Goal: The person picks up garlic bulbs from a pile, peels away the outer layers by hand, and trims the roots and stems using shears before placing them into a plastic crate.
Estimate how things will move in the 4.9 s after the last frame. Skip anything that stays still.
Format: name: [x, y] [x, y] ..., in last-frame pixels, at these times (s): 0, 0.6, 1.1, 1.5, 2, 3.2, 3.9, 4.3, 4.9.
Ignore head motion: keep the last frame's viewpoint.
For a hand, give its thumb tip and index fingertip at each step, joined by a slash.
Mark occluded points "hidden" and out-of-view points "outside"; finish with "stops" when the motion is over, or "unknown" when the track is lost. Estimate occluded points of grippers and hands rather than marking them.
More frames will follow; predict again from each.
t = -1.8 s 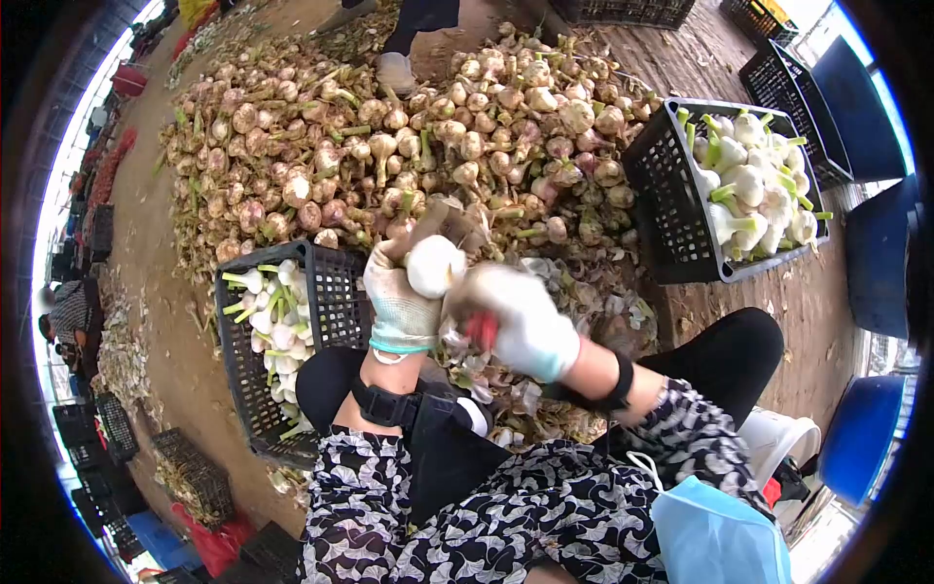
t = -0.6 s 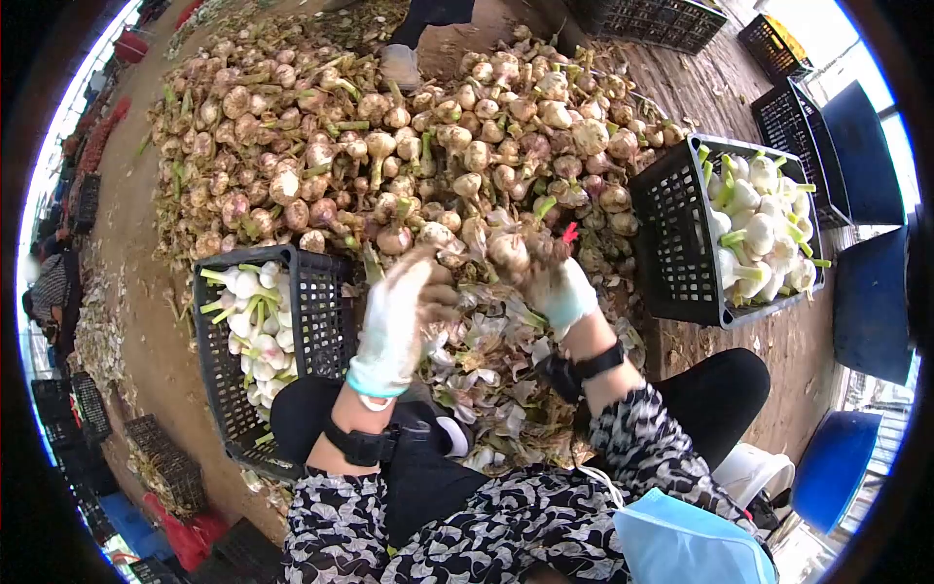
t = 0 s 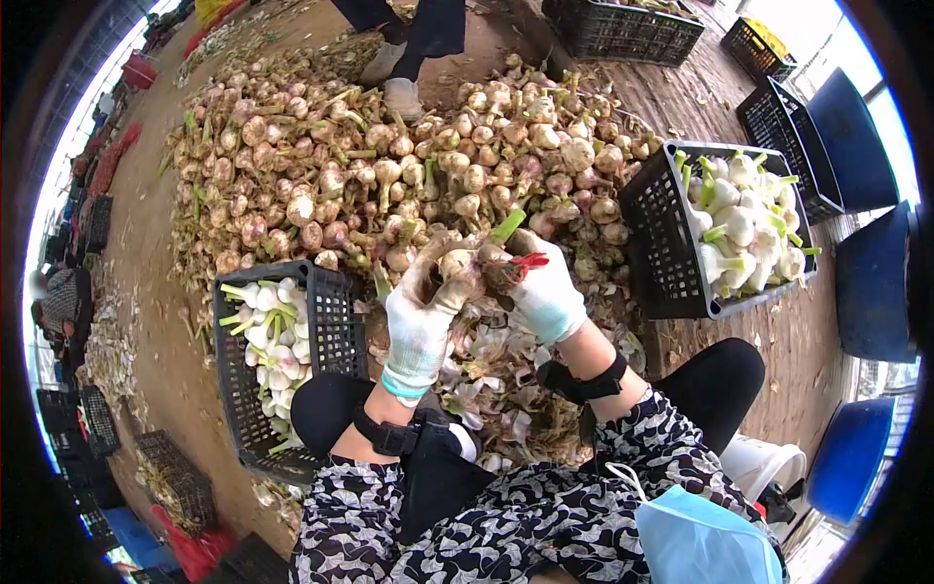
small red-handled cutting tool: [530, 263] [507, 272] [560, 255] [537, 299] [585, 259] [575, 289] [560, 280] [551, 298] [533, 290]
garlic bulb: [460, 270] [467, 278] [483, 276] [475, 284] [481, 290] [489, 294] [489, 314] [488, 298] [459, 304]
left hand: [472, 277]/[451, 242] [449, 260]/[472, 257] [459, 271]/[475, 250] [491, 303]/[473, 251] [497, 310]/[483, 263] [499, 312]/[491, 264] [496, 320]/[500, 286] [502, 316]/[498, 275] [450, 269]/[471, 249]
right hand: [489, 257]/[488, 239] [509, 284]/[496, 265] [520, 282]/[508, 272] [545, 288]/[532, 275] [527, 271]/[525, 269] [529, 299]/[521, 274] [519, 293]/[526, 289] [519, 299]/[533, 279] [509, 287]/[508, 274]

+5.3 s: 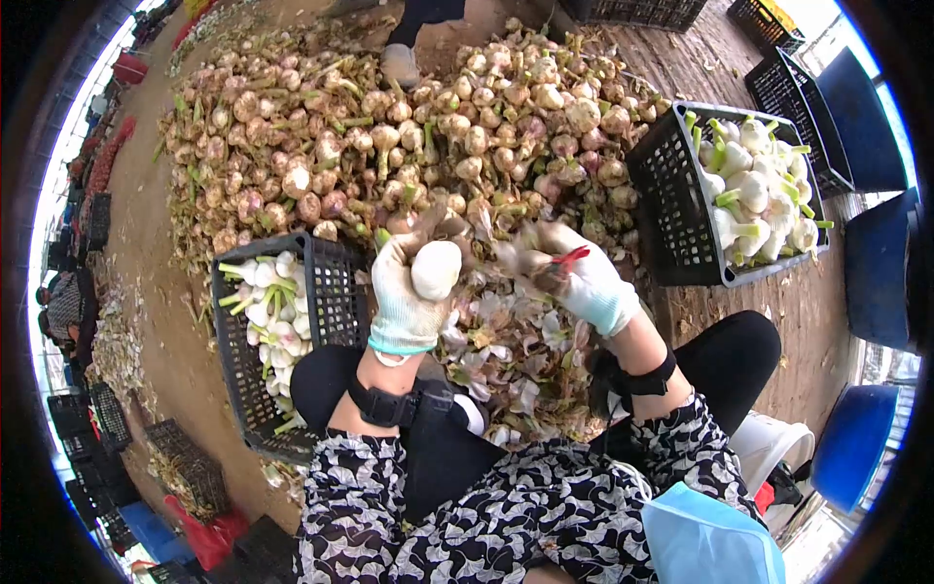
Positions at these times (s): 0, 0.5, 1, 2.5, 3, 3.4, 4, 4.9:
small red-handled cutting tool: [569, 258] [535, 204] [543, 204] [582, 219] [571, 216] [566, 225] [530, 278] [503, 285]
garlic bulb: [435, 270] [346, 315] [262, 359] stops
pink-tinged garlic bulb: hidden hidden [501, 194] [497, 242] [491, 250] [501, 260] [484, 246] [457, 253]
left hand: [413, 237]/[440, 213] [288, 267]/[234, 248] [436, 233]/[451, 225] [483, 237]/[485, 209] [497, 270]/[490, 218] [498, 276]/[487, 221] [473, 250]/[486, 221] [442, 235]/[441, 213]
right hand: [527, 270]/[522, 256] [548, 208]/[545, 183] [512, 207]/[509, 178] [538, 236]/[528, 225] [556, 230]/[545, 223] [522, 250]/[521, 240] [509, 263]/[518, 252] [478, 262]/[498, 247]

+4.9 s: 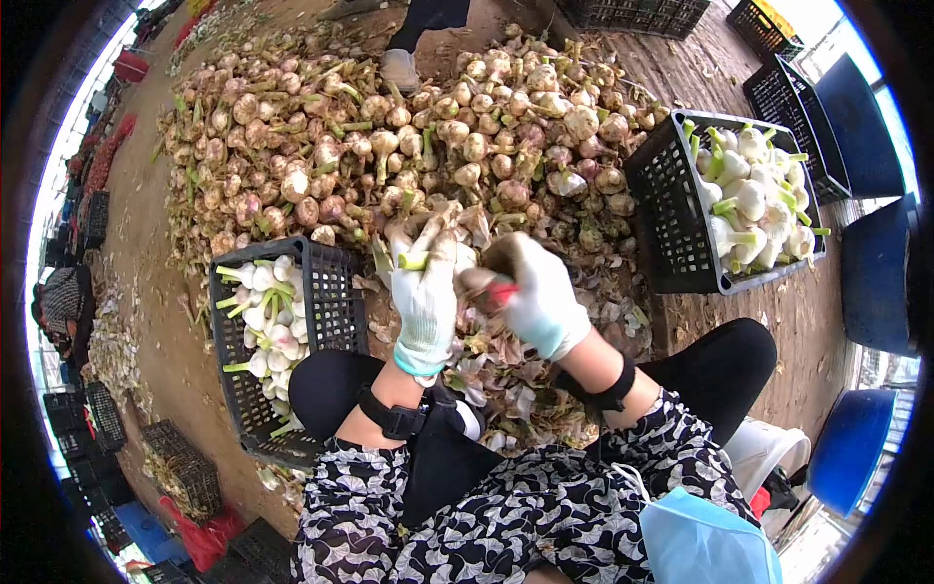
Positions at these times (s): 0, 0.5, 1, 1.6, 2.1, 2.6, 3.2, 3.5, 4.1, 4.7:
small red-handled cutting tool: [501, 293] [536, 256] [494, 268] [489, 300] [528, 216] [505, 279] [536, 242] [545, 226] [534, 241] [571, 258]
pink-tinged garlic bulb: [455, 261] [428, 279] [407, 308] [277, 273] hidden hidden hidden hidden hidden hidden
left hand: [441, 243]/[440, 220] [394, 238]/[425, 207] [360, 254]/[399, 213] [275, 275]/[252, 236] [377, 254]/[357, 219] [430, 237]/[463, 233] [491, 277]/[448, 204] [496, 278]/[451, 203] [421, 228]/[462, 225] [504, 302]/[475, 236]
right hand: [476, 270]/[496, 255] [535, 279]/[524, 270] [439, 300]/[426, 275] [501, 298]/[506, 289] [534, 222]/[538, 198] [483, 269]/[501, 227] [491, 229]/[501, 217] [493, 236]/[488, 218] [505, 252]/[502, 237] [550, 247]/[534, 242]

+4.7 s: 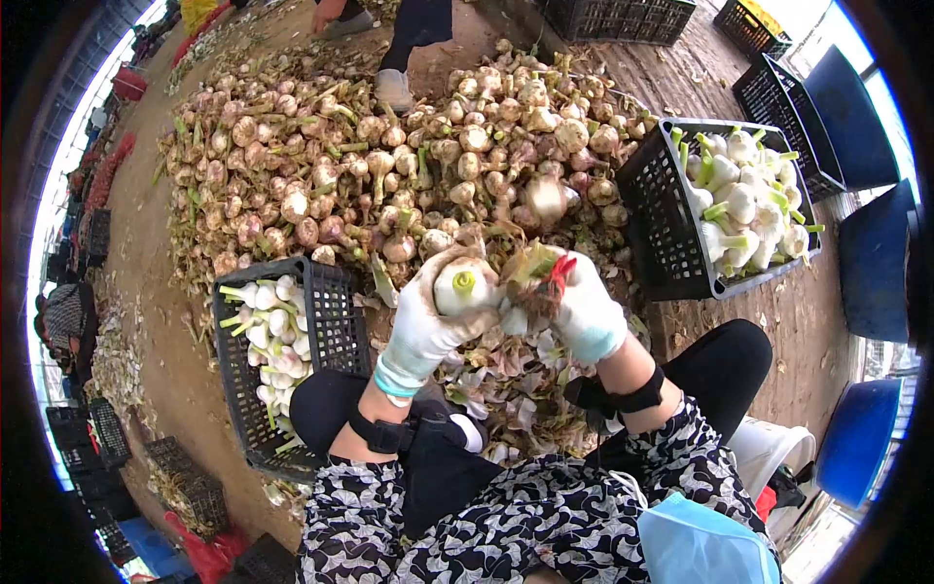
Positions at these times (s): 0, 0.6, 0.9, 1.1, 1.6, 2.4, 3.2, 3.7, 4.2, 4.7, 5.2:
small red-handled cutting tool: [560, 272] [552, 252] [539, 277] [583, 243] [563, 265] [521, 302] [534, 326] [574, 284] [577, 278] [583, 265] [562, 279]
garlic bulb: [466, 288] [479, 289] [479, 294] [486, 295] [440, 299] [429, 298] [761, 265] stops
left hand: [496, 317]/[467, 253] [493, 314]/[481, 259] [492, 315]/[478, 264] [490, 315]/[476, 253] [413, 264]/[415, 231] [430, 261]/[441, 246] [461, 262]/[457, 246] [483, 275]/[494, 241] [526, 318]/[480, 238] [529, 324]/[474, 232] [467, 264]/[496, 256]
right hand: [539, 262]/[524, 258] [531, 254]/[526, 250] [532, 273]/[527, 262] [527, 263]/[519, 254] [512, 271]/[502, 262] [473, 309]/[478, 264] [552, 327]/[554, 312] [556, 277]/[547, 247] [542, 277]/[538, 242] [552, 275]/[536, 256] [534, 282]/[526, 258]

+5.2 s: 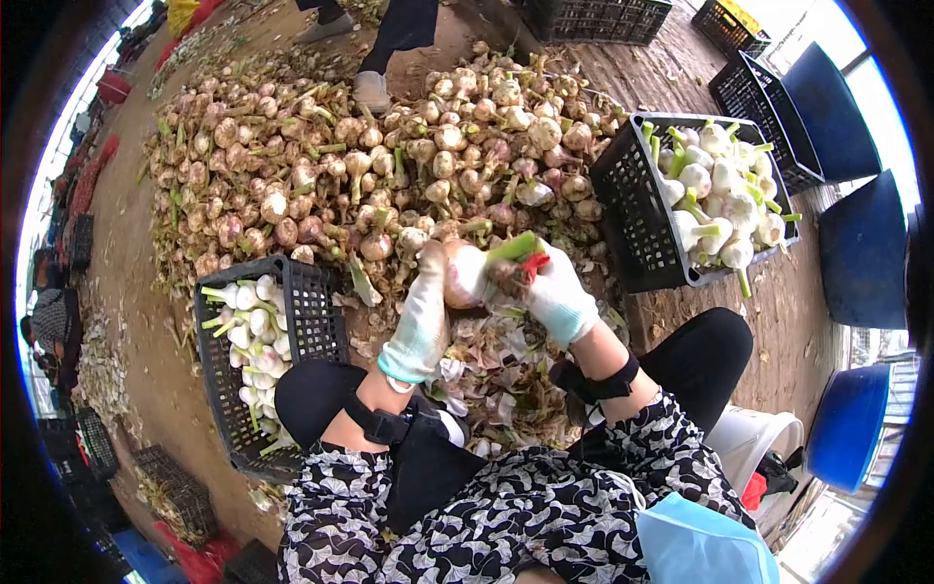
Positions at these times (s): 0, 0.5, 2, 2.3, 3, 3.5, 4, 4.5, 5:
small red-handled cutting tool: [533, 267] [547, 280] [498, 297] [509, 296] [538, 325] [568, 277] [591, 296] [614, 332] [597, 346]
large garlic bulb: [463, 274] [461, 270] [451, 294] [433, 269] [556, 130] [712, 115] hidden hidden hidden
large garlic bulb: hidden hidden hidden hidden hidden [537, 285] [554, 311] [533, 351] [521, 356]
left hand: [438, 252]/[468, 246] [486, 299]/[467, 242] [418, 249]/[443, 238] [414, 227]/[449, 226] [571, 119]/[586, 139] [494, 265]/[509, 263] [581, 331]/[547, 275] [556, 376]/[520, 321] [490, 358]/[520, 322]
right hand: [505, 271]/[497, 247] [517, 288]/[502, 281] [512, 302]/[506, 289] [503, 296]/[498, 228] [559, 331]/[560, 313] [551, 294]/[540, 289] [573, 300]/[565, 290] [564, 335]/[554, 306] [563, 350]/[556, 324]

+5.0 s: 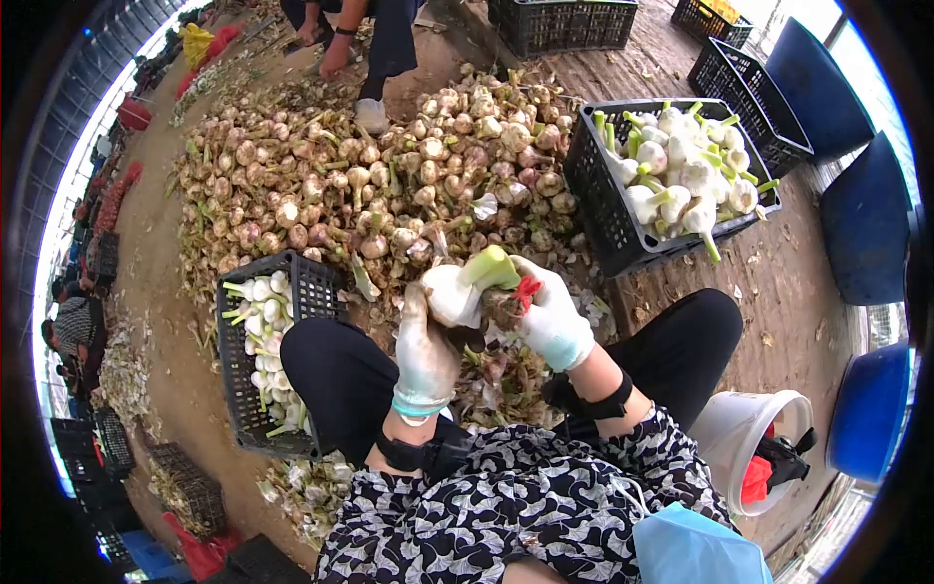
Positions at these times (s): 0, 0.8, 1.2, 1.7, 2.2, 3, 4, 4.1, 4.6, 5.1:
small red-handled cutting tool: [525, 291] [524, 251] [529, 261] [511, 321] [518, 264] [813, 98] [644, 105] [642, 110] [651, 36] [587, 90]
large garlic bulb: [633, 106] [633, 106] [633, 106] [633, 106] [633, 106] [633, 106] [633, 106] [629, 114] [595, 56] hidden
large garlic bulb: [451, 295] [476, 338] [463, 318] [454, 309] [439, 325] [544, 184] hidden hidden hidden hidden
left hand: [415, 287]/[452, 268] [478, 363]/[473, 295] [472, 341]/[450, 285] [455, 317]/[440, 270] [408, 288]/[423, 255] [500, 130]/[533, 131] [612, 153]/[617, 125] [611, 153]/[616, 128] [579, 133]/[577, 111] [532, 147]/[520, 120]
right hand: [493, 294]/[484, 271] [521, 271]/[524, 262] [498, 284]/[500, 275] [489, 314]/[489, 302] [494, 285]/[485, 266] [792, 106]/[776, 92] [657, 114]/[656, 111] [650, 111]/[655, 108] [642, 59]/[636, 58] [615, 105]/[609, 99]

